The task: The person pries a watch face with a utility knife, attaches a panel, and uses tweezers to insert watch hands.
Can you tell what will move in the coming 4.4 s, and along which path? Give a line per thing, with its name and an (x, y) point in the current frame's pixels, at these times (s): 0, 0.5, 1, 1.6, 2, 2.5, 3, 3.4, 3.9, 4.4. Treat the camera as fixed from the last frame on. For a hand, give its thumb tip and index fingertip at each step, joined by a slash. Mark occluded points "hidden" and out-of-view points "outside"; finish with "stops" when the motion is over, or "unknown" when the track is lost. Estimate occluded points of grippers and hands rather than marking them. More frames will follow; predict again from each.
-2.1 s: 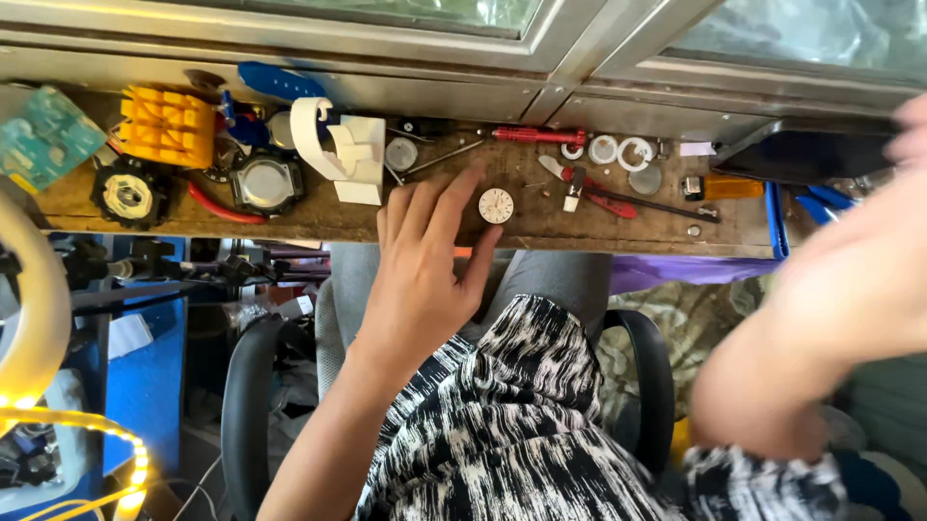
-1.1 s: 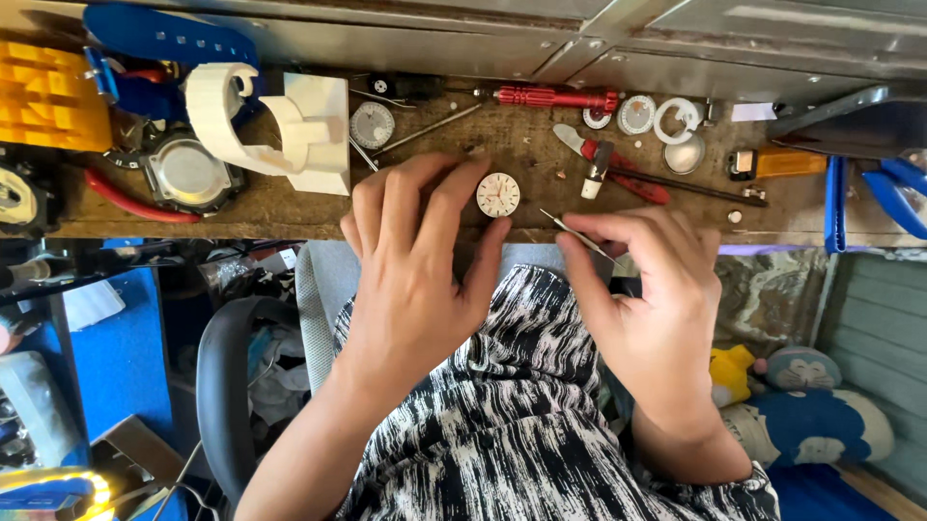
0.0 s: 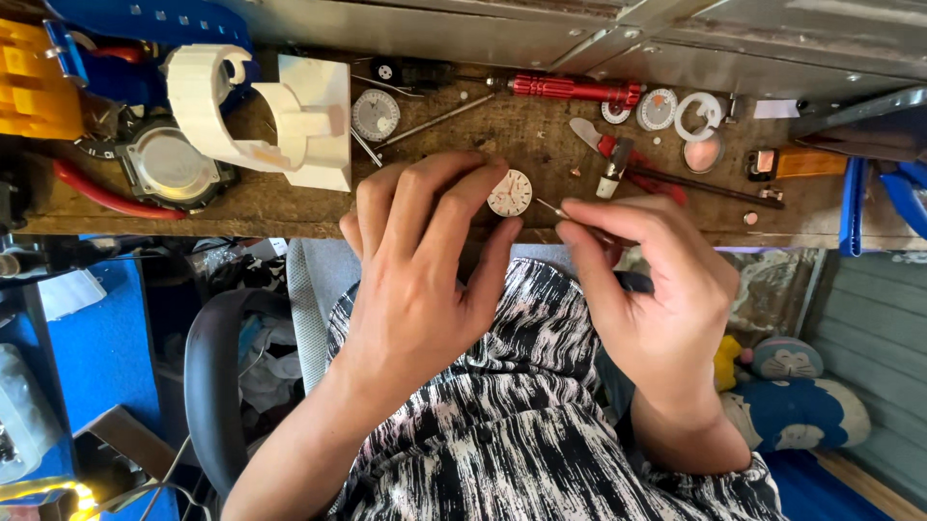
thin metal tweezers: (572, 220) (569, 217) (688, 121) (669, 163) (664, 172) (664, 181) (670, 192) (677, 169) (699, 184) (718, 177)
left hand: (513, 220)/(502, 173) (507, 217)/(503, 175) (410, 247)/(412, 248) (327, 194)/(317, 187) (190, 199)/(168, 187) (60, 209)/outside (232, 236)/(196, 240) (422, 223)/(404, 221) (506, 214)/(475, 182) (521, 231)/(492, 175)
right hand: (569, 220)/(575, 212) (563, 212)/(567, 210) (714, 123)/(712, 123) (700, 172)/(704, 168) (694, 182)/(702, 179) (691, 194)/(699, 191) (693, 219)/(698, 217) (712, 210)/(733, 187) (731, 205)/(732, 199) (749, 210)/(754, 192)

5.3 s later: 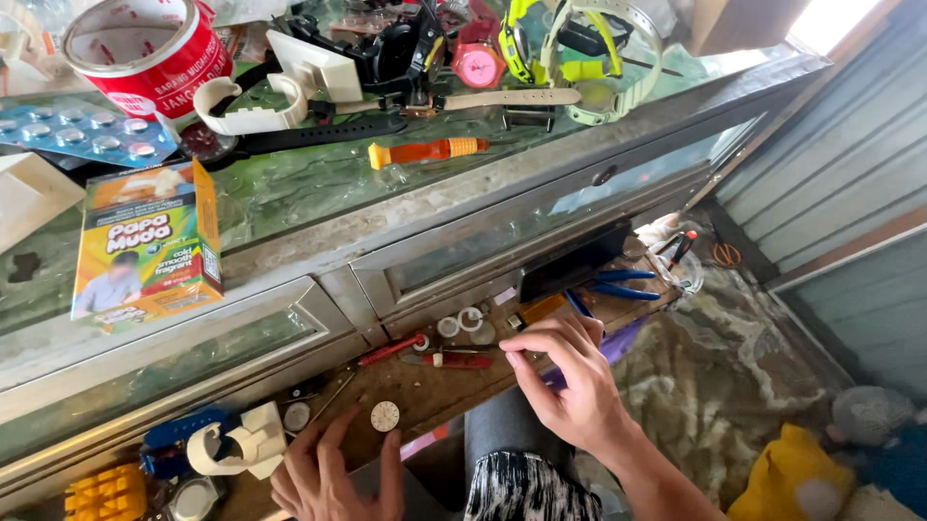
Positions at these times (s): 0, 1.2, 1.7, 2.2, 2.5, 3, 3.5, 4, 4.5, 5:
thin metal tweezers: (485, 347) hidden hidden hidden (464, 355) stops
red-handled utility knife: (449, 359) (449, 359) (449, 359) (449, 359) (449, 359) (467, 374) (474, 400) (480, 409) (461, 457) (444, 469)
left hand: (394, 429)/(353, 411) (390, 448)/(345, 416) (401, 438)/(346, 412) (401, 434)/(351, 406) (397, 428)/(354, 405) (390, 426)/(367, 409) (389, 422)/(358, 405) (434, 433)/(421, 418) (430, 458)/(428, 452) (416, 462)/(408, 468)

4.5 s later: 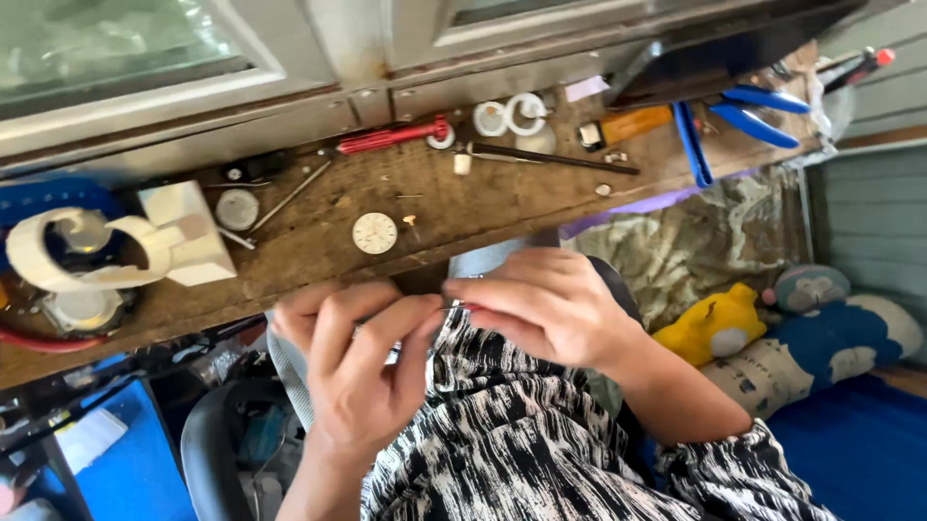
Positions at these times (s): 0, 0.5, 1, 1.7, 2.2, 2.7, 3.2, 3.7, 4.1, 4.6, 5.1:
red-handled utility knife: (466, 305) (448, 320) (442, 248) (414, 237) (455, 222) (420, 238) (401, 236) stops
left hand: (431, 314)/(429, 305) (410, 314)/(399, 322) (372, 265)/(330, 244) (386, 260)/(332, 227) (386, 254)/(346, 214) (370, 256)/(336, 211) (362, 253)/(341, 218) (356, 252)/(343, 231) (361, 250)/(349, 233) stops
right hand: (472, 314)/(453, 284) (483, 336)/(451, 317) (471, 269)/(456, 246) (428, 259)/(429, 223) (457, 241)/(455, 213) (424, 255)/(406, 233) (409, 253)/(393, 237) stops

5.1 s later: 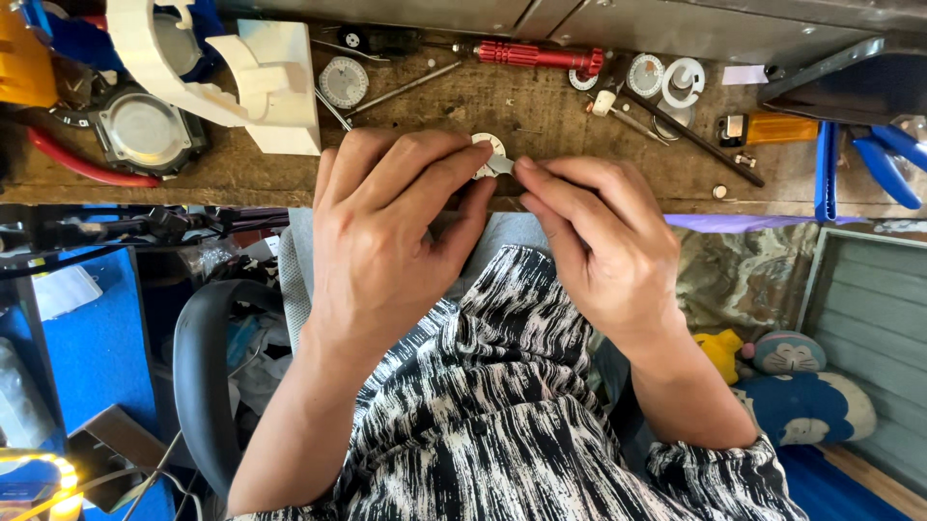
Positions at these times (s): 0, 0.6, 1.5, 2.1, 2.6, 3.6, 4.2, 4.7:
round white watch dial: (487, 153) (486, 153) (487, 153) (490, 160) (490, 154) hidden (516, 137) (582, 214)
red-handled utility knife: (513, 168) (513, 169) (513, 171) (563, 160) (578, 149) (598, 159) (637, 176) (637, 176)
left hand: (492, 172)/(490, 148) (490, 173)/(491, 150) (489, 170)/(491, 150) (486, 175)/(495, 143) (497, 174)/(502, 106) (494, 151)/(459, 107) (505, 157)/(530, 110) (559, 221)/(579, 202)
right hand: (530, 192)/(524, 167) (527, 190)/(522, 168) (527, 193)/(524, 168) (570, 167)/(565, 147) (586, 155)/(576, 139) (596, 160)/(588, 140) (596, 201)/(631, 150) (599, 230)/(633, 183)

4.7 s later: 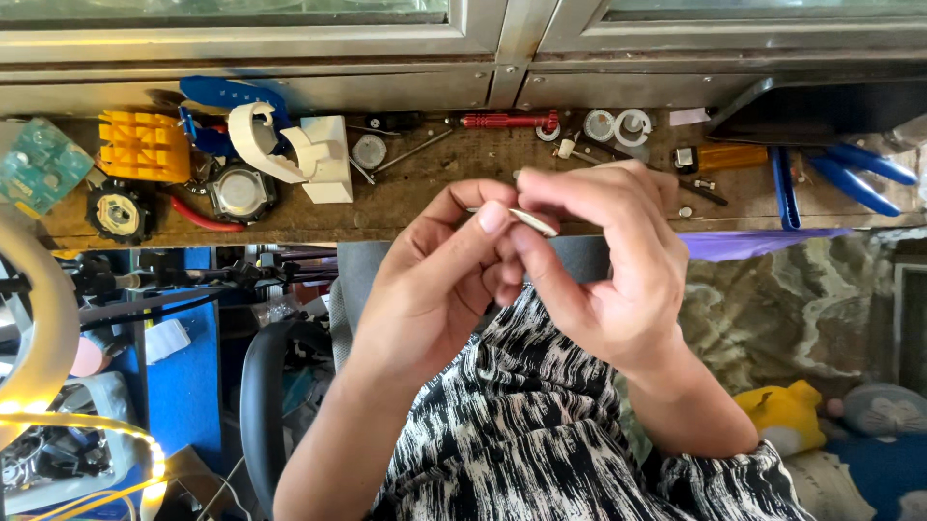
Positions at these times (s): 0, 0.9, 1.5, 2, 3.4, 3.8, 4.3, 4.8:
round white watch dial: (532, 221) (538, 227) (535, 220) (516, 227) (391, 181) (392, 176) (403, 170) (421, 149)
small round black watch movement: (470, 195) (470, 195) (470, 195) (470, 195) (470, 198) (467, 190) (508, 148) (513, 138)
left hand: (495, 218)/(511, 205) (507, 244)/(496, 207) (521, 264)/(512, 199) (514, 270)/(502, 202) (394, 206)/(378, 155) (395, 203)/(379, 153) (389, 192)/(396, 136) (411, 173)/(414, 118)
right hand: (516, 218)/(531, 182) (571, 234)/(559, 195) (562, 236)/(562, 193) (541, 246)/(541, 205) (472, 214)/(475, 183) (476, 196)/(478, 186) (534, 152)/(527, 141) (535, 134)/(534, 121)

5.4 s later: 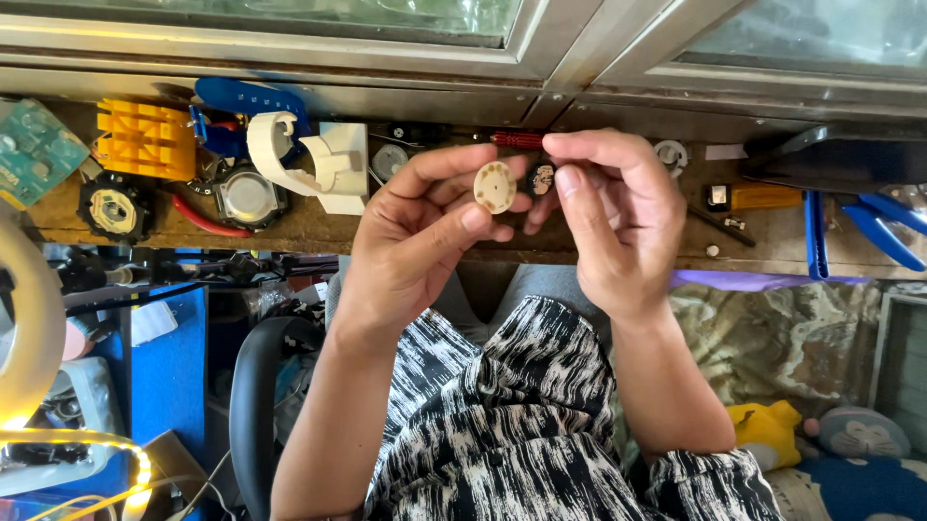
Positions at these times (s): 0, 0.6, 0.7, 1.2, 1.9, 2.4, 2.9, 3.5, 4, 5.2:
round white watch dial: (494, 187) (499, 189) (498, 188) (494, 201) (495, 211) (495, 211) (500, 214) (504, 216) (508, 198) (516, 179)
small round black watch movement: (540, 178) (525, 185) (523, 186) (526, 198) (530, 206) (529, 209) (510, 222) (516, 218) (518, 205) (517, 185)
left hand: (482, 217)/(488, 155) (487, 221)/(487, 162) (487, 222)/(487, 161) (481, 235)/(482, 175) (482, 245)/(482, 186) (482, 245)/(485, 186) (487, 247)/(488, 190) (498, 250)/(499, 188) (499, 234)/(502, 180) (504, 209)/(500, 161)
right hand: (565, 172)/(560, 148) (560, 177)/(536, 169) (561, 191)/(537, 170) (533, 215)/(548, 180) (529, 225)/(585, 151) (533, 226)/(555, 187) (515, 237)/(529, 199) (520, 231)/(531, 195) (518, 215)/(535, 184) (529, 196)/(549, 170)

